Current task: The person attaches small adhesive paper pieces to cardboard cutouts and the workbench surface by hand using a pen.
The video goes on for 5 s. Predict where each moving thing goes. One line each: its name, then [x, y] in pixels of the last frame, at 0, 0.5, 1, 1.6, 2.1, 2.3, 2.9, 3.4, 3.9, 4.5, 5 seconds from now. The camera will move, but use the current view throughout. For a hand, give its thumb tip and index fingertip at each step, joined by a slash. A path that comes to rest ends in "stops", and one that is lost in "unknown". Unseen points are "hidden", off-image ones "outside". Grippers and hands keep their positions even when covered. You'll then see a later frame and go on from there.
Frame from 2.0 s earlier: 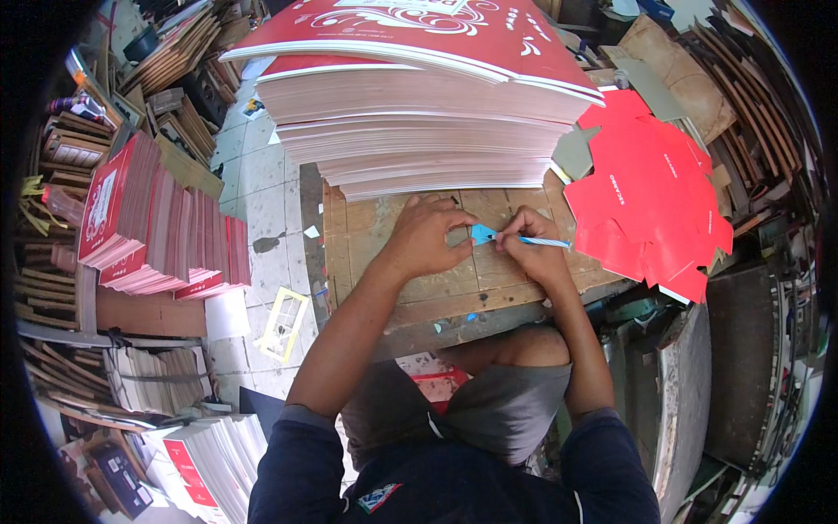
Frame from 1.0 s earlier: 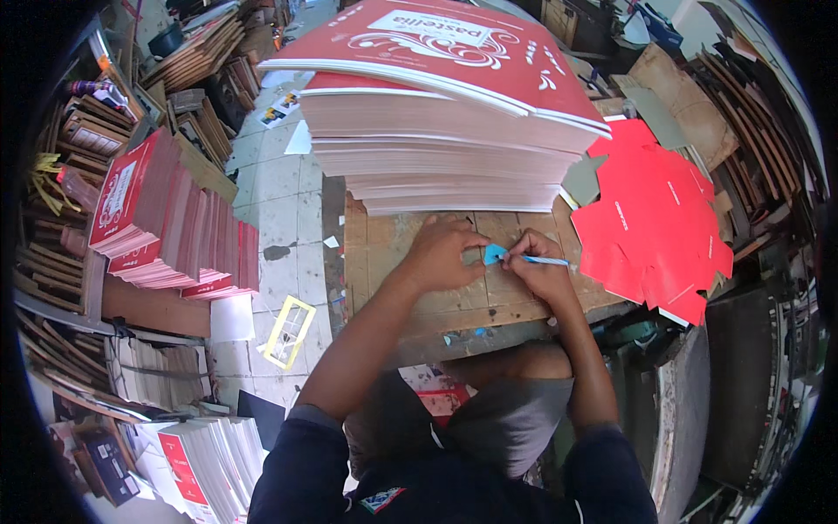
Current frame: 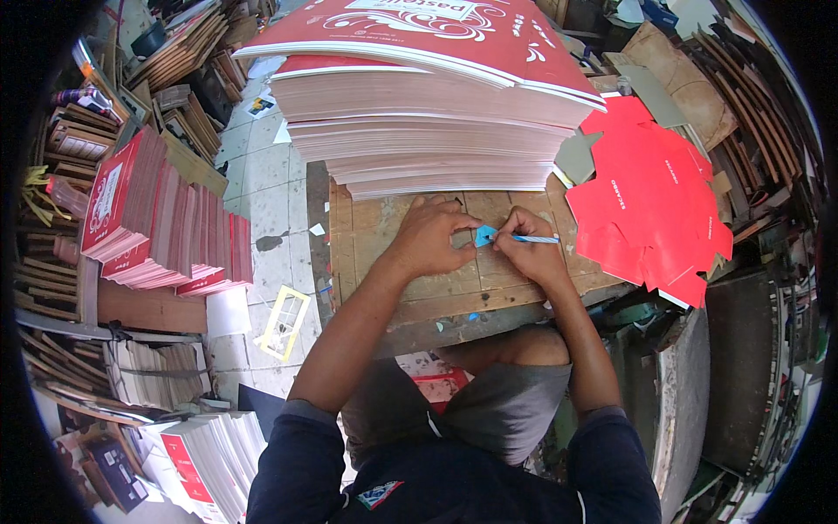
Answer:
blue and white pen: [524, 238] [541, 236] [540, 238] [537, 237] [536, 237] [541, 236] [514, 234] [522, 229] [526, 240] [521, 236] [523, 220]
left hand: [470, 250]/[479, 228] [472, 251]/[477, 230] [473, 251]/[476, 229] [473, 250]/[476, 229] [472, 249]/[477, 227] [470, 233]/[478, 200] [474, 220]/[474, 204] [480, 219]/[479, 204] [492, 236]/[490, 219] [488, 236]/[484, 222] [480, 225]/[476, 201]
right hand: [500, 236]/[505, 239] [512, 228]/[519, 232] [512, 232]/[519, 236] [508, 234]/[518, 238] [507, 235]/[516, 239] [513, 229]/[518, 231] [512, 232]/[509, 228] [514, 228]/[510, 222] [512, 238]/[512, 233] [502, 237]/[502, 233] [516, 212]/[508, 215]

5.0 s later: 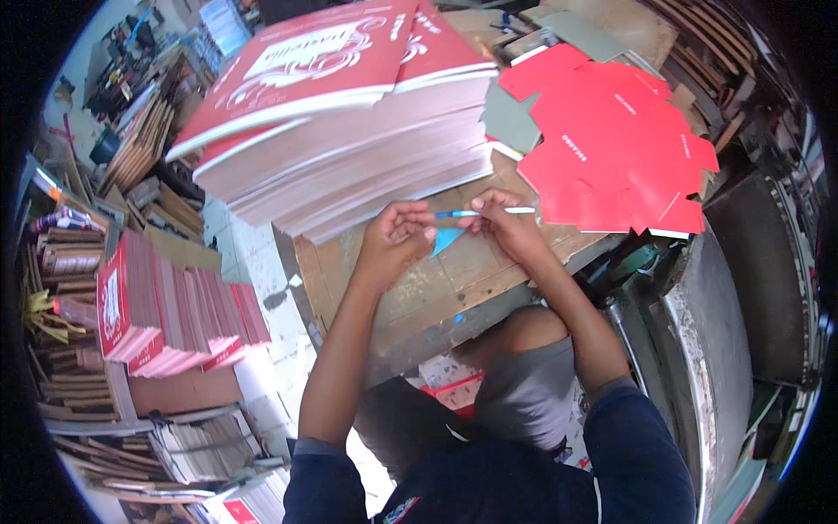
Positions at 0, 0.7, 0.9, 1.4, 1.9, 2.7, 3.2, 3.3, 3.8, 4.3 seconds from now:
blue and white pen: [482, 212] [483, 209] [486, 209] [488, 208] [478, 207] [462, 204] [474, 215] [484, 216] [488, 212] [497, 219]
small blue adhesive paper piece: [445, 238] [447, 243] [448, 243] [440, 243] [432, 245] [436, 217] [439, 200] [454, 206] [461, 211] [466, 219]
left hand: [438, 233]/[429, 210] [445, 255]/[437, 238] [448, 251]/[439, 235] [436, 255]/[421, 241] [425, 258]/[417, 240] [431, 222]/[422, 220] [414, 202]/[407, 190] [431, 205]/[438, 204] [448, 211]/[450, 216] [458, 215]/[455, 213]
right hand: [471, 208]/[466, 213] [479, 194]/[462, 200] [480, 196]/[465, 201] [481, 193]/[464, 202] [466, 192]/[455, 201] [450, 202]/[452, 201] [451, 225]/[460, 196] [461, 227]/[470, 198] [470, 216]/[470, 208] [481, 210]/[476, 216]

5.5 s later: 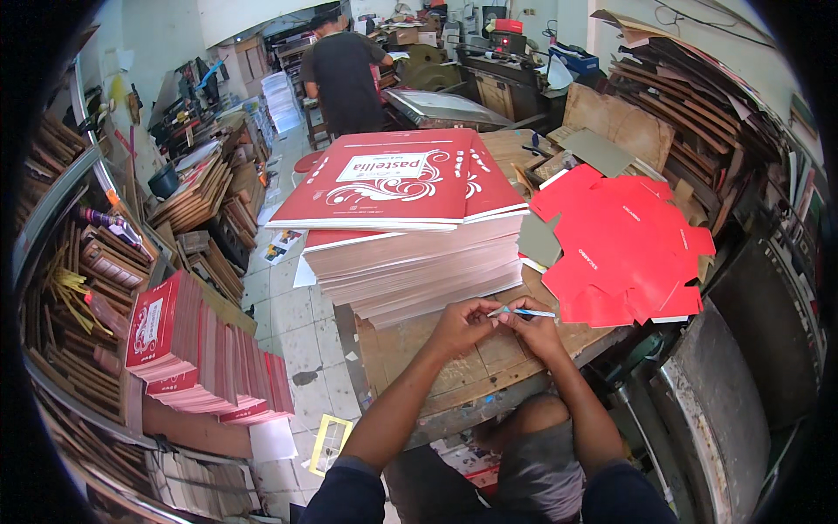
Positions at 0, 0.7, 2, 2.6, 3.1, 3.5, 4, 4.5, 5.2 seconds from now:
blue and white pen: [526, 312] [520, 316] [517, 313] [498, 301] hidden hidden hidden hidden [520, 313]
small blue adhesive paper piece: [498, 313] [498, 310] [500, 310] [466, 295] hidden hidden hidden hidden [494, 302]
left hand: [498, 321]/[499, 310] [490, 316]/[489, 313] [493, 315]/[491, 310] [457, 297]/[453, 290] [454, 300]/[444, 300] [458, 306]/[459, 293] [453, 300]/[455, 291] [470, 311]/[472, 299] [490, 307]/[483, 309]
right hand: [503, 315]/[508, 313] [506, 314]/[503, 310] [504, 313]/[501, 311] [487, 310]/[488, 295] [459, 303]/[461, 296] [463, 300]/[464, 290] [467, 307]/[471, 299] [471, 305]/[470, 298] [505, 311]/[505, 306]

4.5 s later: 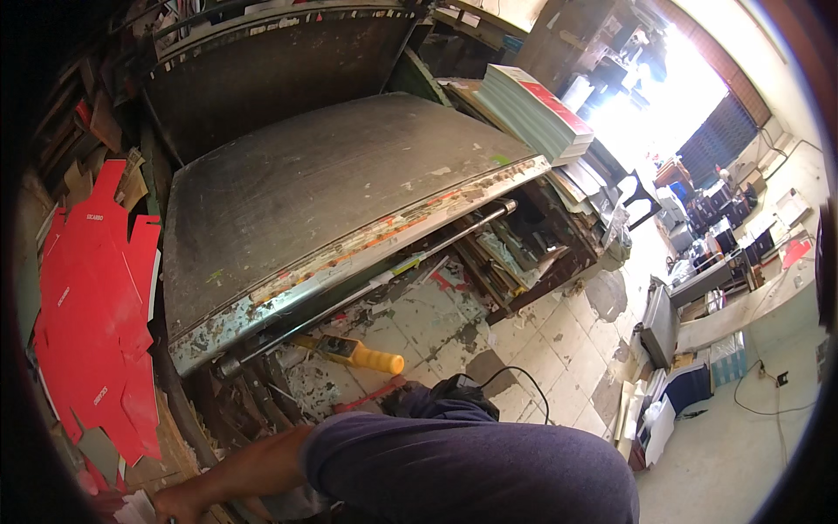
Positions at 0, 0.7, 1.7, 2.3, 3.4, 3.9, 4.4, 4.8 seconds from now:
blue and white pen: hidden [170, 502] [169, 495] [170, 508] [174, 512] [175, 511] [173, 503] [159, 487]
left hand: outside outside outside outside/[177, 520] outside outside outside [174, 522]/[174, 519]
right hand: outside [175, 519]/[169, 512] [172, 514]/[174, 507] [177, 521]/[172, 517] outside outside/[180, 523] [180, 522]/[183, 519] [166, 508]/[168, 503]

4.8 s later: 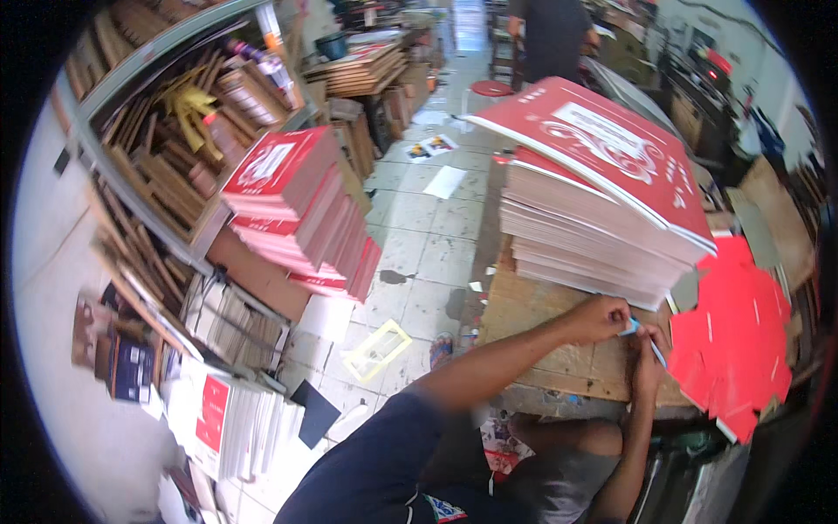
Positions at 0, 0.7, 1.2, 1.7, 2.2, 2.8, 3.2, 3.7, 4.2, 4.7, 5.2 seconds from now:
small blue adhesive paper piece: [631, 326] [628, 321] [625, 320] [627, 321] [627, 322] [625, 321] [624, 322] [625, 322] [626, 316] [621, 310] [615, 307]
left hand: [629, 326]/[624, 323] [622, 324]/[618, 318] [621, 326]/[617, 319] [621, 327]/[617, 319] [622, 326]/[616, 319] [620, 326]/[615, 321] [622, 326]/[617, 321] [622, 327]/[617, 321] [622, 317]/[617, 313] [616, 307]/[614, 306] [612, 299]/[616, 299]

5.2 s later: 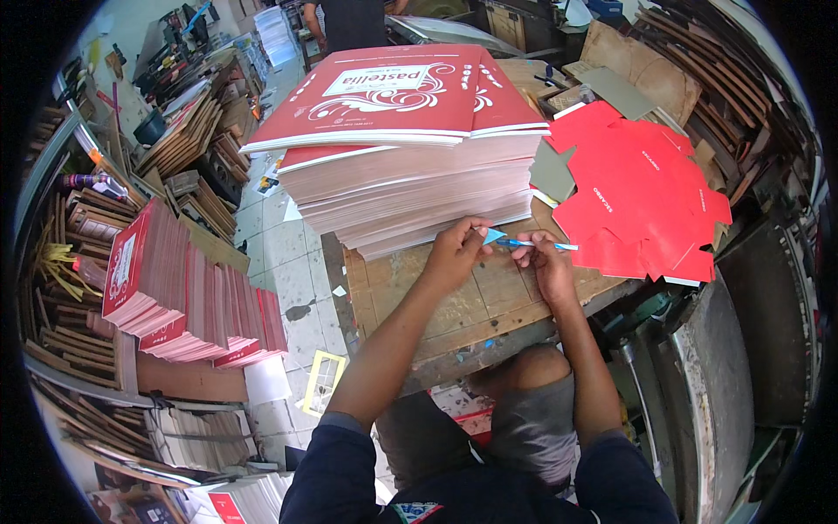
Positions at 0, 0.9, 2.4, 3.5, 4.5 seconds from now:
blue and white pen: [540, 245] [553, 232] [554, 237] [521, 246] [513, 242]
small blue adhesive paper piece: [492, 236] [505, 235] [509, 239] [506, 257] [503, 247]
left hand: [484, 230]/[490, 227] [503, 245]/[501, 232] [503, 236]/[505, 237] [506, 255]/[508, 245] [502, 255]/[504, 237]
right hand: [538, 234]/[521, 237] [557, 222]/[542, 222] [560, 229]/[548, 229] [522, 240]/[514, 244] [523, 240]/[524, 240]

